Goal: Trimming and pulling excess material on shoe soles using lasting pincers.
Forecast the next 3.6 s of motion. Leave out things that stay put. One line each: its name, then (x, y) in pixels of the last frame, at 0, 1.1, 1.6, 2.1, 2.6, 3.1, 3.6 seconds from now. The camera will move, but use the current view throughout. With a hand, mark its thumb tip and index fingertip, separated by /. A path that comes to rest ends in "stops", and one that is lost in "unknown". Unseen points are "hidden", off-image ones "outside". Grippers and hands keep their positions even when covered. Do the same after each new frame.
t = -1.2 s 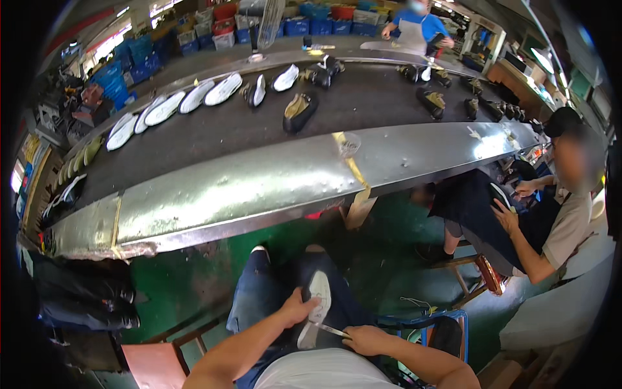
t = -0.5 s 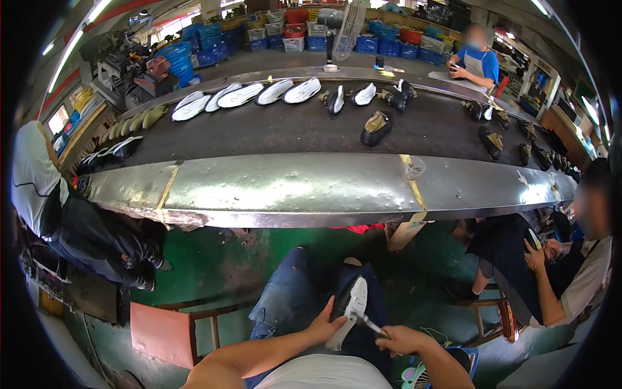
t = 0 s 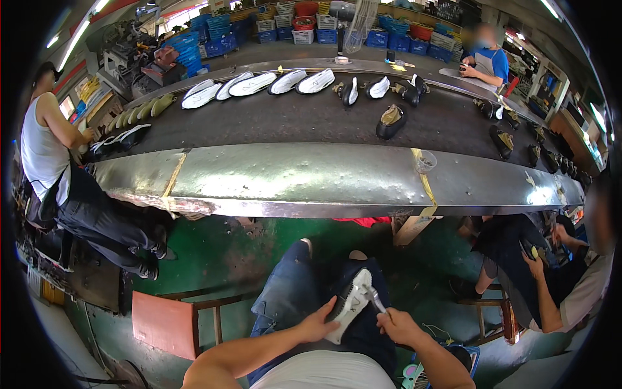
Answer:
metal lasting pincers: (377, 302) (385, 200) (395, 213) (388, 208) (375, 282) (411, 306) (401, 346)
black and olive shoe with white sole: (350, 303) (359, 116) stops
black shoe with white marked sole: (316, 82) (316, 82) (316, 82) (300, 106) (248, 165) (248, 165) (251, 161)
black shoe with white sole: (287, 83) (287, 83) (301, 81) (283, 99) (222, 155) (222, 155) (222, 147)
left hand: (340, 324)/(333, 295) (326, 96)/(326, 92) (308, 84)/(293, 91) (282, 116)/(269, 122) (234, 230)/(219, 210) (256, 319)/(244, 320) (239, 181)/(216, 156)
right hand: (378, 318)/(382, 324) (389, 210)/(401, 194) (393, 218)/(405, 202) (387, 220)/(398, 199) (368, 295)/(381, 284) (409, 322)/(416, 314) (401, 360)/(412, 354)

